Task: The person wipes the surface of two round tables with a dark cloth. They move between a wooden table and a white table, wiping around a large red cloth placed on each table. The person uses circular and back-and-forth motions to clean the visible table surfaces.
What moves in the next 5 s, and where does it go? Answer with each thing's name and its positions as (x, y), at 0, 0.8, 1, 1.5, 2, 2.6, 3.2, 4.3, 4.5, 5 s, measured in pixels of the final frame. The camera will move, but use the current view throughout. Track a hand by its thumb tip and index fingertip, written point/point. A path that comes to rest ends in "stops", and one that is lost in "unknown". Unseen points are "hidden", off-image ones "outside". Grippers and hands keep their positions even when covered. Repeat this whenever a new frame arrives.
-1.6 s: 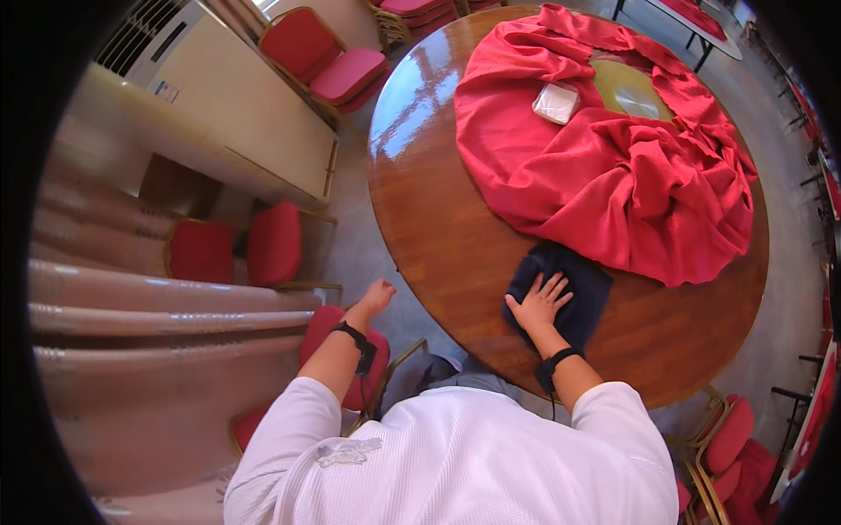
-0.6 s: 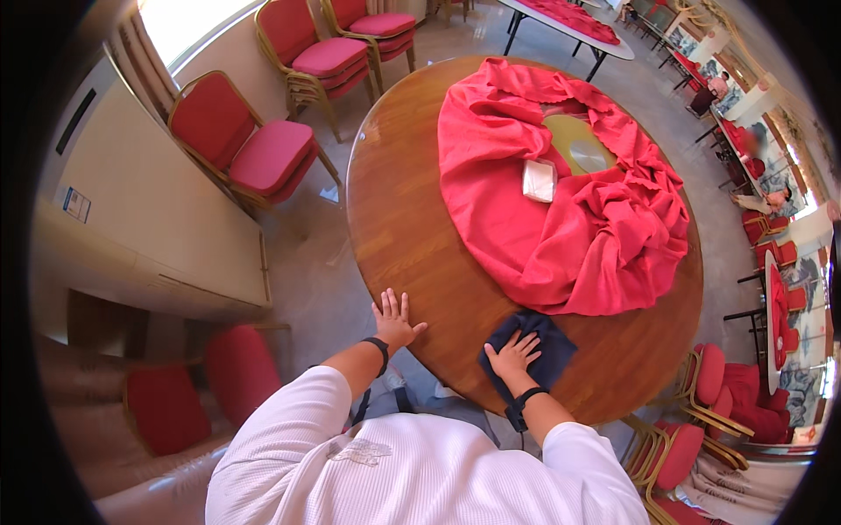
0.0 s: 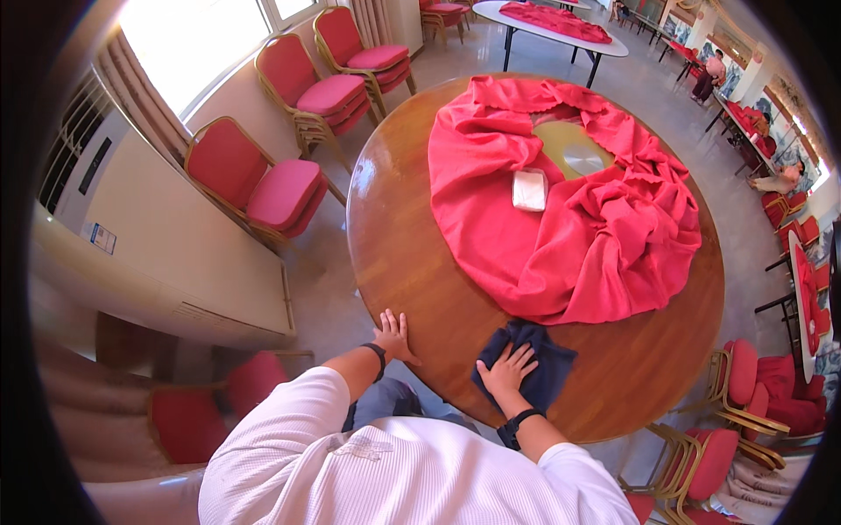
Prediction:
dark navy wiping cloth: (526, 367) (457, 334) (453, 336) (489, 364) (476, 363) (422, 314) (425, 345) (409, 285) (406, 243) (396, 258)
left hand: (421, 364)/(400, 314) (391, 280)/(396, 296) (389, 279)/(392, 296) (381, 263)/(375, 274) (388, 219)/(380, 233) (391, 222)/(383, 234) (387, 180)/(386, 161) (381, 189)/(385, 166) (382, 190)/(386, 168) (405, 145)/(410, 129)
right hand: (478, 363)/(512, 341) (412, 342)/(443, 317) (408, 349)/(435, 320) (448, 353)/(487, 345) (449, 331)/(487, 346) (385, 300)/(422, 300) (415, 313)/(440, 341) (405, 254)/(427, 275) (390, 222)/(418, 229) (397, 236)/(413, 255)

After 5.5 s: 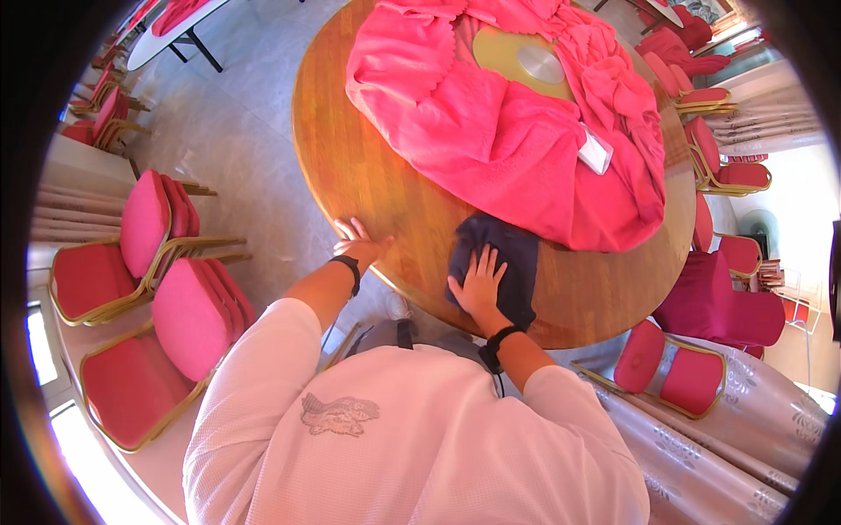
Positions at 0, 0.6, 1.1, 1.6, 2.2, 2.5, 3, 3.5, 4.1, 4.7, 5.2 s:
dark navy wiping cloth: (494, 272) (544, 292) (489, 274) (537, 285) (498, 275) (545, 284) (480, 255) (549, 293) (538, 280) (458, 251) (493, 269)
right hand: (454, 278)/(481, 252) (514, 266)/(545, 267) (450, 283)/(473, 255) (504, 264)/(535, 260) (463, 293)/(479, 264) (510, 272)/(537, 263) (438, 255)/(465, 230) (511, 292)/(535, 273) (500, 264)/(533, 259) (416, 252)/(446, 229) (454, 261)/(487, 254)

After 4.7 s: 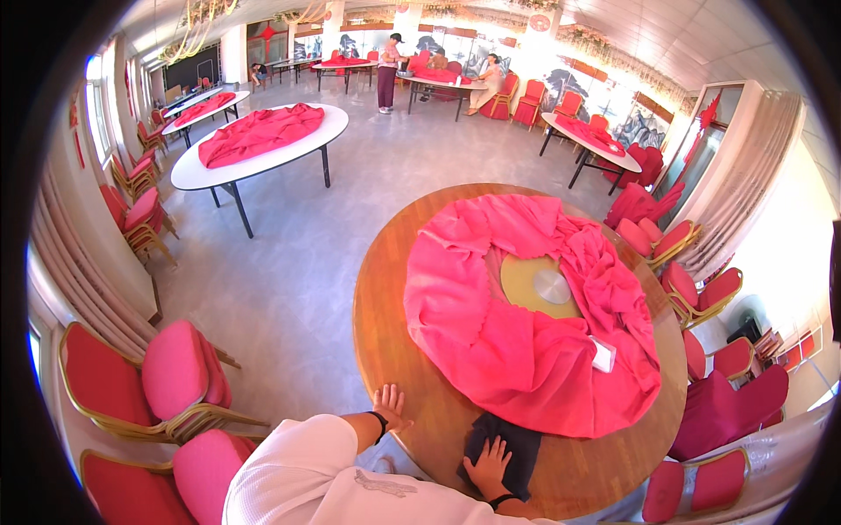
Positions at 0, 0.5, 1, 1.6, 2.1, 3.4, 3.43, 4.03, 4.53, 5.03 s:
dark navy wiping cloth: (501, 455) (530, 465) (486, 450) (503, 478) (465, 450) (464, 475) (467, 480) (431, 426) (394, 313) (399, 270)
left hand: (411, 422)/(399, 393) (404, 417)/(396, 386) (392, 369)/(382, 342) (389, 368)/(380, 341) (389, 371)/(380, 342) (372, 327)/(375, 305) (372, 327)/(375, 305) (368, 329)/(379, 317) (276, 283)/(273, 289) (241, 294)/(242, 300)
right hand: (465, 460)/(489, 440) (497, 464)/(523, 454) (451, 432)/(482, 428) (473, 466)/(500, 467) (433, 439)/(461, 433) (436, 455)/(459, 466) (442, 462)/(464, 474) (415, 398)/(440, 412) (379, 295)/(403, 296) (381, 268)/(402, 258)

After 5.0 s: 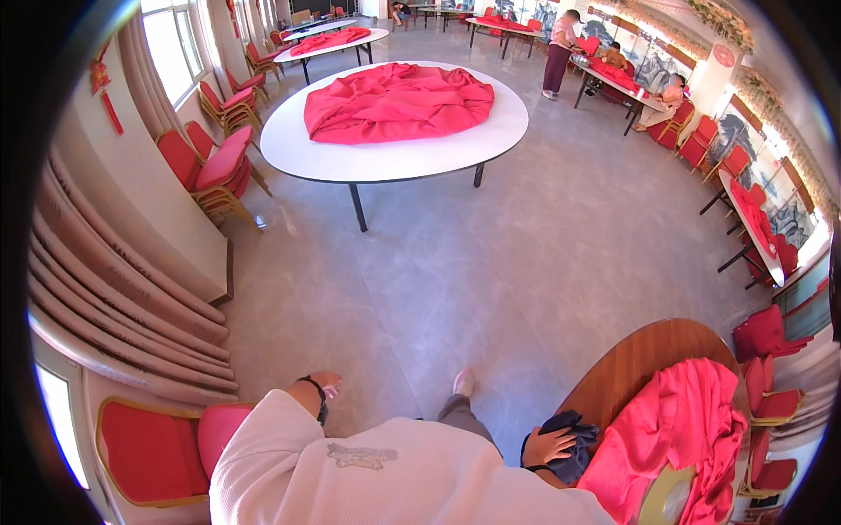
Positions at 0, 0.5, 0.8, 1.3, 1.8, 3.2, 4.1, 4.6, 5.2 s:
dark navy wiping cloth: (561, 446) (596, 381) (548, 319) (501, 195) (478, 124) (432, 162) (478, 152) (429, 158) (423, 162)
left hand: (340, 381)/(341, 388) (396, 309)/(394, 316) (388, 292)/(387, 301) (362, 235)/(364, 245) (372, 199)/(366, 212) (378, 186)/(362, 182) (379, 187)/(363, 184) (381, 186)/(365, 183) (387, 183)/(371, 181)
right hand: (541, 430)/(572, 429) (576, 374)/(596, 364) (549, 307)/(550, 309) (522, 183)/(514, 187) (468, 144)/(468, 122) (413, 175)/(407, 163) (453, 160)/(457, 148) (424, 163)/(418, 153) (410, 169)/(410, 158)

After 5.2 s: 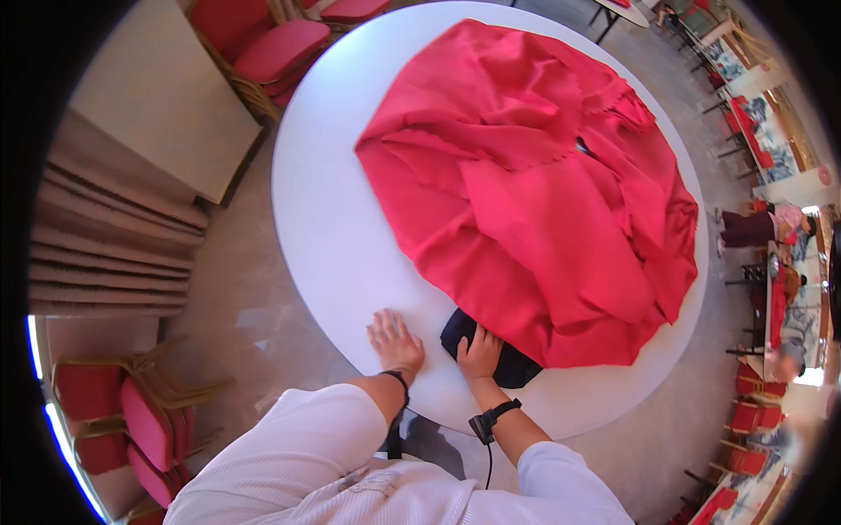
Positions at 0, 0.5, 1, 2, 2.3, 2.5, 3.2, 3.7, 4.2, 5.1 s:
dark navy wiping cloth: (489, 350) (478, 347) (533, 399) (407, 332) (399, 298) (381, 254) (350, 169) (366, 207) (369, 193) (335, 149)
left hand: (412, 335)/(394, 311) (417, 327)/(400, 305) (367, 310)/(371, 302) (203, 339)/(211, 341) (186, 303)/(196, 305) (178, 272)/(186, 277) (224, 144)/(228, 151) (325, 86)/(326, 93) (348, 65)/(348, 73) (396, 63)/(405, 53)
right hand: (464, 340)/(484, 318) (459, 354)/(467, 330) (503, 399)/(522, 385) (371, 331)/(394, 311) (363, 292)/(385, 274) (348, 244)/(370, 225) (325, 170)/(346, 150) (337, 205)/(364, 207) (360, 179)/(381, 193) (319, 135)/(331, 150)

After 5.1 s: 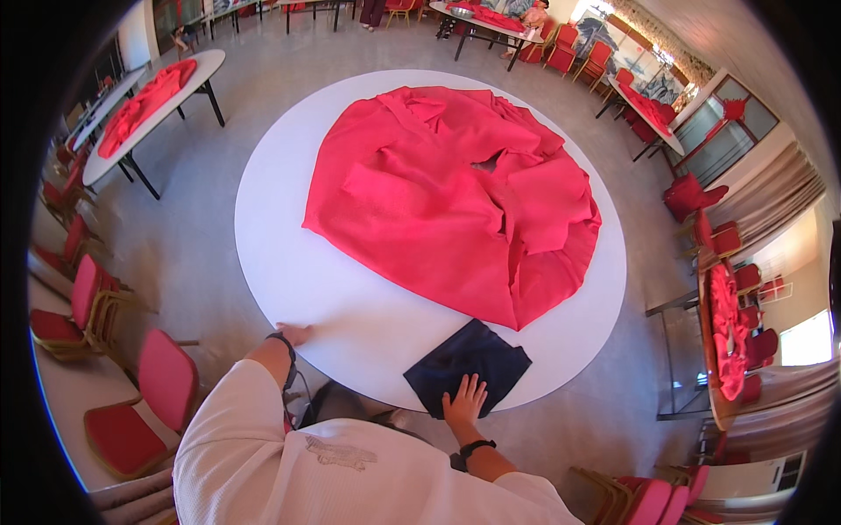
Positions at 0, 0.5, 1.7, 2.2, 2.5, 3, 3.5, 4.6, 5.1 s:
dark navy wiping cloth: (468, 371) (469, 365) (476, 382) (371, 323) (391, 344) (456, 372) (386, 340) (438, 356) hidden
left hand: (312, 327)/(285, 319) (276, 281)/(266, 262) (293, 283)/(287, 262) (286, 277)/(282, 259) stops
right hand: (445, 394)/(468, 375) (461, 373)/(485, 361) (465, 384)/(492, 381) (353, 324)/(380, 304) (377, 348)/(399, 326) (439, 364)/(470, 360) (372, 343)/(398, 326) (427, 356)/(454, 347) unknown

